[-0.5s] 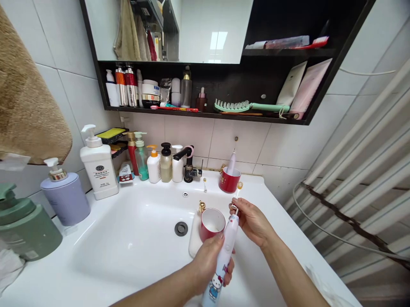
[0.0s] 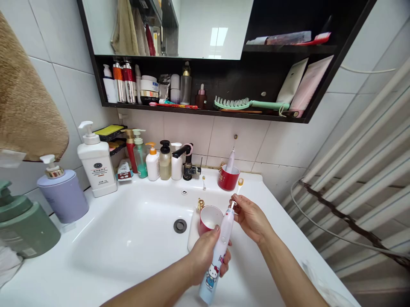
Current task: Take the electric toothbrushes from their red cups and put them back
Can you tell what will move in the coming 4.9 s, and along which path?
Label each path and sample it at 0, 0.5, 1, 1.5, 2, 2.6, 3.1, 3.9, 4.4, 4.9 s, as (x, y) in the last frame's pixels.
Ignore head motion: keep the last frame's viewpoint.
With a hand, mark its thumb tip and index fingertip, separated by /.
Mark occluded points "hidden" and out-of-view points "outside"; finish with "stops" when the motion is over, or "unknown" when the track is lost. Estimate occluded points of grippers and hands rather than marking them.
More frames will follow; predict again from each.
Hello Kitty electric toothbrush handle: (218, 254) (218, 254) (215, 251) (214, 249) (217, 245) (217, 237) (217, 239) (214, 239) (214, 237) (197, 215)
white toothbrush head with yellow bristles: (238, 188) (238, 189) (233, 188) (234, 188) (237, 187) (239, 185) (237, 185) (231, 184) (229, 182) (172, 180)
left hand: (216, 224)/(229, 243) (217, 222)/(230, 244) (213, 220)/(227, 239) (216, 221)/(224, 238) (215, 221)/(227, 242) (217, 220)/(223, 240) (216, 222)/(223, 241) (212, 216)/(222, 238) (211, 213)/(221, 233) (181, 189)/(185, 189)
right hand: (234, 194)/(234, 200) (235, 194)/(233, 200) (229, 197)/(227, 205) (227, 196)/(223, 205) (233, 195)/(227, 204) (234, 194)/(226, 198) (232, 195)/(226, 202) (223, 200)/(216, 198) (223, 201)/(214, 197) (200, 226)/(197, 209)

